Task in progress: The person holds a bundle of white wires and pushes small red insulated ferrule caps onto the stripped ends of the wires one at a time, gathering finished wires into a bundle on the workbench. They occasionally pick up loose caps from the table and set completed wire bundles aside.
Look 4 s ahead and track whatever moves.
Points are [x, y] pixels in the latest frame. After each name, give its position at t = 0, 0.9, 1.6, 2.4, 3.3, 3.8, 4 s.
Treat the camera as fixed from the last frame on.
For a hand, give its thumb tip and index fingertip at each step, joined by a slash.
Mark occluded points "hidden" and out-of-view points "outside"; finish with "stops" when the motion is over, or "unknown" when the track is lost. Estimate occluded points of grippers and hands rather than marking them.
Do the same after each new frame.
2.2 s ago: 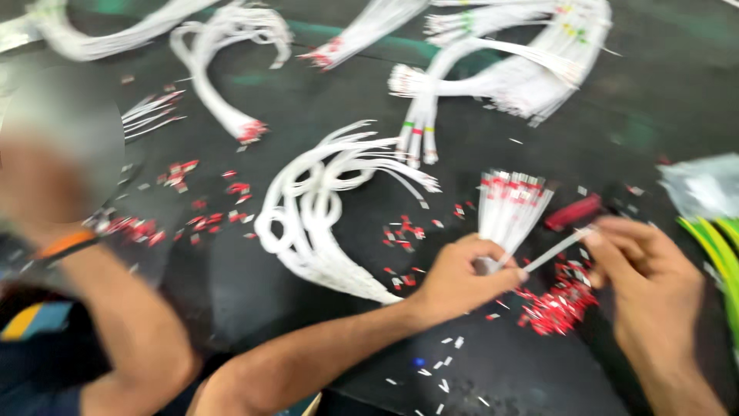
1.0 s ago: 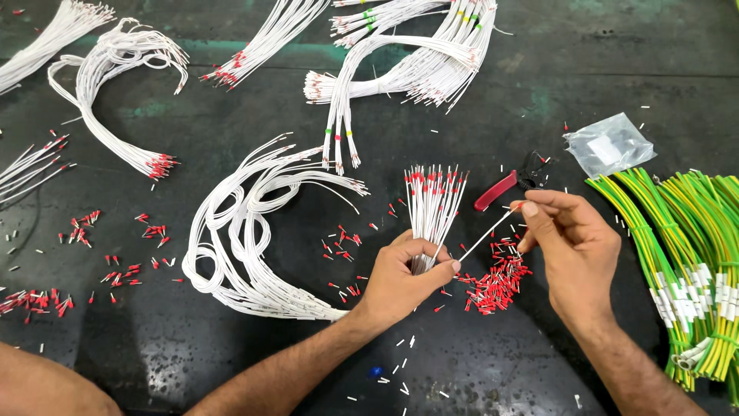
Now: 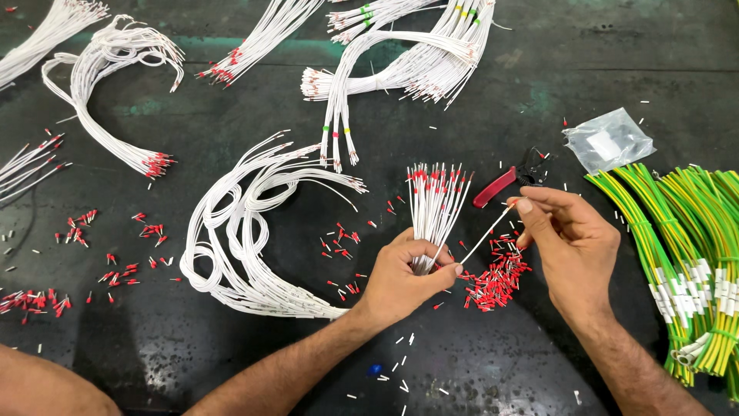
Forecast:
small red ferrule cap: [513, 203] [510, 205] [509, 209] [491, 216] [459, 181] [457, 180] [452, 178]
left hand: [455, 271]/[449, 267] [454, 269]/[447, 267] [450, 264]/[446, 261] [445, 262]/[440, 259] [431, 242]/[447, 247] [446, 255]/[450, 248] [444, 253]/[444, 249]
right hand: [523, 208]/[525, 193] [526, 207]/[525, 197] [516, 212]/[513, 196] [499, 221]/[492, 213] [460, 294]/[455, 276] [455, 286]/[458, 268] [472, 258]/[477, 244]

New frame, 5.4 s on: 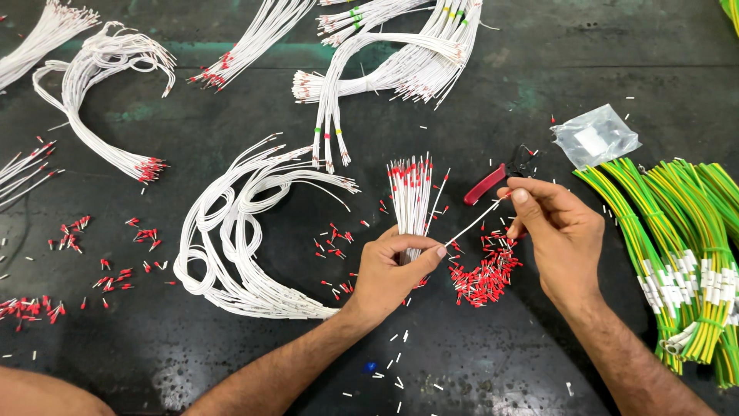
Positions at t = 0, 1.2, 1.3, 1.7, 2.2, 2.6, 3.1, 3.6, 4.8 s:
small red ferrule cap: [446, 178] [445, 176] [440, 177] [417, 172] hidden hidden hidden hidden hidden
small red ferrule cap: [508, 195] [506, 200] [503, 204] [492, 211] [491, 211] [497, 218] [473, 216] hidden hidden
left hand: [440, 254]/[438, 250] [440, 251]/[438, 248] [437, 250]/[436, 247] [421, 239]/[424, 243] [424, 240]/[427, 245] [428, 247]/[430, 249] [428, 239]/[427, 234] [422, 236]/[425, 232] [444, 272]/[424, 227]
right hand: [519, 196]/[512, 182] [512, 202]/[505, 184] [511, 204]/[505, 180] [500, 215]/[490, 208] [497, 213]/[490, 206] [487, 225]/[488, 215] [476, 224]/[463, 231] [452, 252]/[448, 249] [488, 213]/[484, 208]

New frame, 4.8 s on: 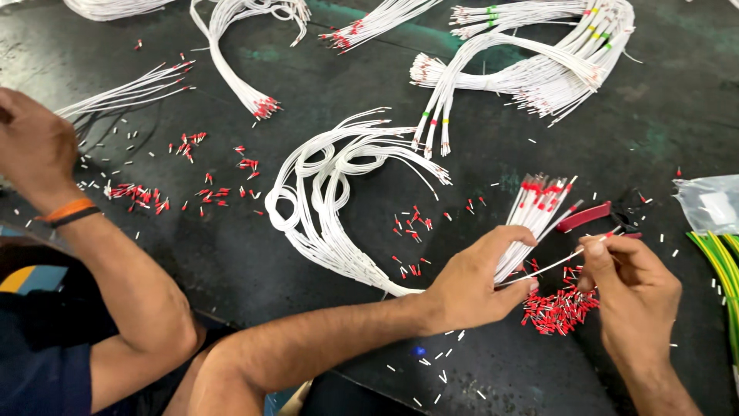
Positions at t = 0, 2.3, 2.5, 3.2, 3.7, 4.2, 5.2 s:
long white wire bundle with red ferrules: [341, 257] hidden outside [682, 76] [646, 64] [651, 68] [653, 67]
small clear plastic bag: [710, 205] [710, 205] [710, 205] [710, 205] [710, 205] [710, 205] outside
right hand: [592, 245]/[587, 239] [612, 279]/[625, 269] [598, 281]/[606, 269] [618, 278]/[632, 267] [616, 286]/[628, 272] [608, 290]/[619, 274] [589, 306]/[604, 262]

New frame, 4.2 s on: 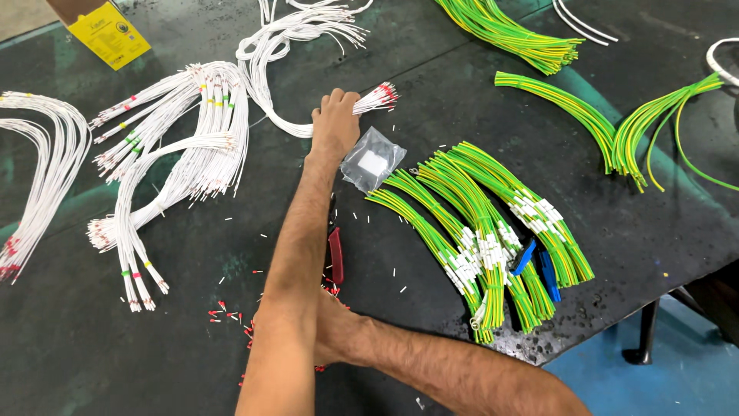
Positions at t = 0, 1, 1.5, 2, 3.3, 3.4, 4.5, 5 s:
small clear plastic bag: [373, 161] [385, 162] [437, 140] [438, 128] stops
left hand: [360, 110]/[361, 91] [384, 164]/[368, 151] [438, 129]/[431, 121] [384, 98]/[404, 76] [415, 96]/[417, 89] [415, 96]/[417, 89] [397, 95]/[416, 84] [395, 102]/[412, 88]
right hand: [273, 349]/[272, 330] [277, 367]/[253, 335] [274, 359]/[277, 336] [274, 351]/[274, 323] [287, 349]/[281, 322] [287, 348]/[281, 322] [284, 342]/[274, 315] [283, 345]/[273, 313]

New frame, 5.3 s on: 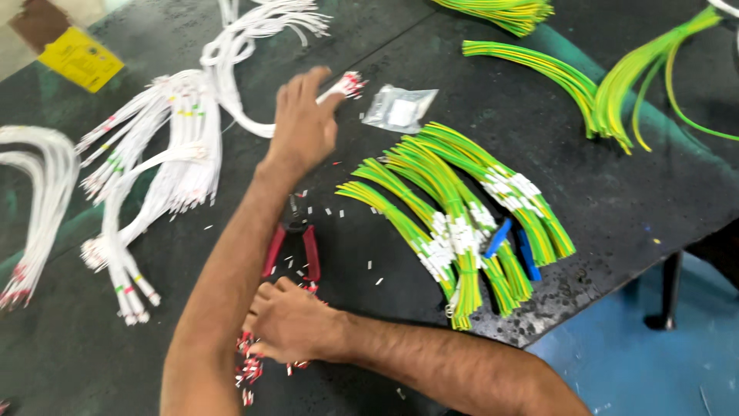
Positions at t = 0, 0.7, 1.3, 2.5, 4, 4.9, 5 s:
white wire bundle with three colour-banded tails: [120, 188] [128, 200] [131, 209] [263, 274] [220, 373] [257, 390] [253, 401]
left hand: [330, 121]/[342, 96] [116, 286]/[94, 295] [84, 300]/[97, 294] [115, 399]/[105, 386] [144, 366]/[187, 359] [186, 381]/[204, 382] [195, 384]/[214, 395]
right hand: [259, 356]/[252, 323] [230, 377]/[224, 354] [224, 380]/[218, 358] [243, 246]/[203, 274] [219, 391]/[212, 380] [205, 340]/[210, 337] [205, 350]/[210, 347]

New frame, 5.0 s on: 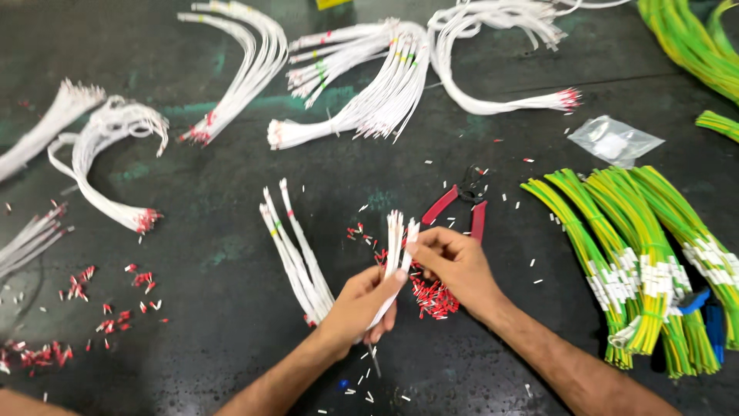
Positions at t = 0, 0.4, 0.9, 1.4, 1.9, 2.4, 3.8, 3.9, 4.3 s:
white wire bundle with three colour-banded tails: [352, 324] [348, 346] [337, 317] [340, 316] [333, 332] [330, 335] [328, 332] stops
left hand: [399, 272]/[399, 292] [394, 277]/[403, 291] [386, 264]/[394, 268] [388, 270]/[395, 282] [385, 272]/[394, 288] [368, 267]/[395, 270] [382, 276]/[390, 296] [377, 271]/[389, 285] [376, 269]/[388, 273]
right hand: [414, 249]/[411, 250] [413, 256]/[418, 264] [415, 239]/[414, 241] [414, 241]/[412, 242] [532, 153]/[516, 164] [408, 251]/[405, 246] [413, 244]/[410, 241] stops

